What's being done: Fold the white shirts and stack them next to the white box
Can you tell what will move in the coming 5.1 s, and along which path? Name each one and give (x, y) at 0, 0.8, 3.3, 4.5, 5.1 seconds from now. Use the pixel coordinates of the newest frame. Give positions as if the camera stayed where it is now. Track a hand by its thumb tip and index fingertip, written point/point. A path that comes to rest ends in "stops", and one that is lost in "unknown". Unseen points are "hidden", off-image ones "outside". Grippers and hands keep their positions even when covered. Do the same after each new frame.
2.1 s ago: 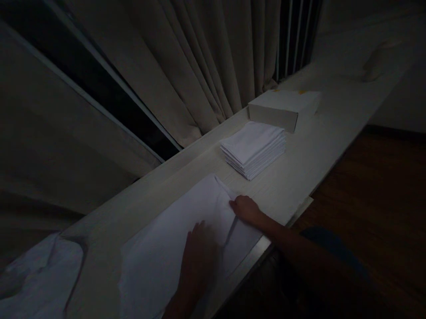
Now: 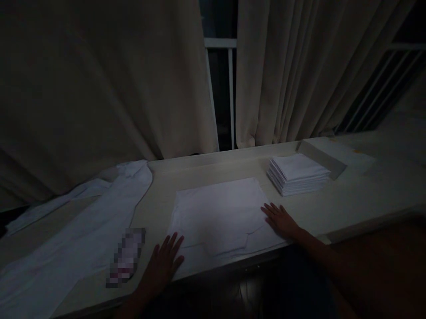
partly folded white shirt: (222, 222) (228, 237) (224, 217) stops
left hand: (181, 256)/(183, 238) (161, 301)/(176, 268) (179, 221)/(179, 224) unknown
right hand: (267, 220)/(261, 209) (293, 250)/(274, 235) (268, 197)/(268, 199) (267, 196)/(269, 196) (266, 202)/(271, 197)

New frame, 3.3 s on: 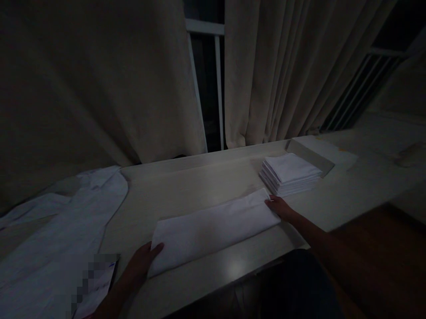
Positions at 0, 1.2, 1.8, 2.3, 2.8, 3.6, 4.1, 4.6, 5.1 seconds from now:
partly folded white shirt: (218, 229) (214, 222) (215, 226) (214, 225) (212, 230) (212, 226) (206, 231) (212, 228) (214, 225)
right hand: (264, 202)/(263, 203) (262, 200)/(264, 199) (262, 207)/(266, 201) (261, 206)/(266, 201) (261, 206)/(266, 200) (263, 205)/(267, 201) (250, 204)/(251, 196) (220, 228)/(219, 214) (240, 211)/(241, 199)

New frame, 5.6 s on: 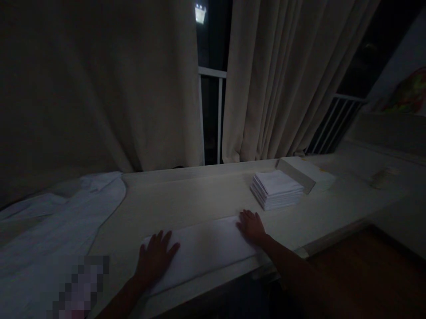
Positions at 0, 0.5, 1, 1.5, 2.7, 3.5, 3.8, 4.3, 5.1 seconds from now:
partly folded white shirt: (208, 248) (206, 245) (206, 247) (206, 246) (207, 241) (210, 262) (210, 261) (206, 259) (206, 259)
left hand: (174, 246)/(170, 232) (150, 236)/(150, 241) unknown
right hand: (240, 224)/(242, 214) (253, 209)/(254, 212) (248, 207)/(251, 211) (220, 245)/(221, 229) (218, 228)/(219, 217) (222, 250)/(223, 233) (222, 252)/(223, 235) (223, 245)/(223, 234) (222, 244)/(222, 233)

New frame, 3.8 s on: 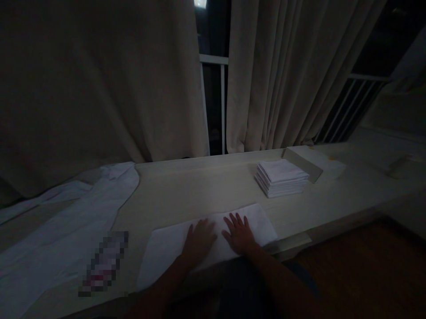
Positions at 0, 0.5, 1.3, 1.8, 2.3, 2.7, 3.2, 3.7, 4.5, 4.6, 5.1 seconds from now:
left hand: (214, 238)/(213, 225) (214, 234)/(211, 220) (212, 233)/(210, 220) (210, 234)/(209, 220) (207, 233)/(210, 219) (209, 232)/(210, 218) (217, 244)/(220, 228) (218, 251)/(222, 234) (169, 263)/(168, 241) (168, 264)/(166, 242) (203, 242)/(203, 227)
right hand: (224, 233)/(225, 219) (225, 227)/(225, 218) (224, 227)/(225, 218) (217, 231)/(217, 220) (211, 233)/(209, 221) (234, 218)/(234, 206) (228, 239)/(226, 222) (245, 224)/(246, 211) (250, 224)/(250, 211) unknown

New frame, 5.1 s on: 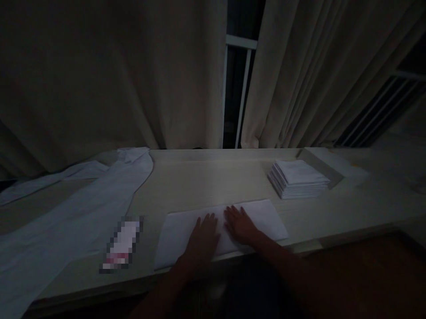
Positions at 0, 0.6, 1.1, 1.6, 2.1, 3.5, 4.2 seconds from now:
left hand: (216, 235)/(216, 220) (199, 225)/(197, 209) (200, 223)/(196, 208) (205, 249)/(205, 228) (166, 271)/(174, 249) (172, 230)/(168, 219) (175, 256)/(175, 237)
right hand: (228, 223)/(227, 212) (259, 208)/(260, 197) (257, 206)/(260, 194) (250, 232)/(248, 217) (282, 247)/(273, 230) (272, 215)/(273, 208) (211, 237)/(207, 224)

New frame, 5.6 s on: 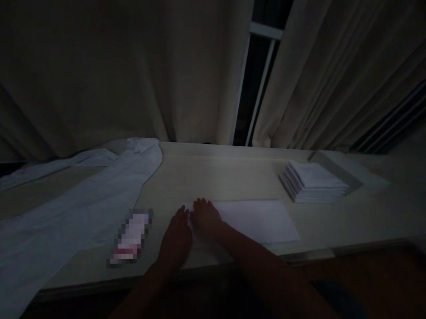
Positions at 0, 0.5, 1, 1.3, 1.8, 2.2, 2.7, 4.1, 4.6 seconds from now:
partly folded white shirt: (238, 222) (237, 224) (237, 224) (237, 224) (237, 224) (242, 223) (244, 229) (238, 222) (241, 224)
left hand: (190, 229)/(190, 214) (209, 221)/(202, 206) (208, 221)/(201, 205) (208, 221)/(201, 205) (246, 228)/(247, 213) (291, 232)/(293, 220) (283, 206)/(286, 208) (278, 213)/(281, 205) (279, 212)/(281, 202)
right hand: (191, 216)/(193, 204) (221, 218)/(222, 204) (257, 214)/(255, 201) (269, 211)/(267, 199) (304, 205)/(301, 197) (296, 235)/(300, 222) (297, 233)/(297, 234) (277, 210)/(282, 200) (277, 222)/(285, 208)

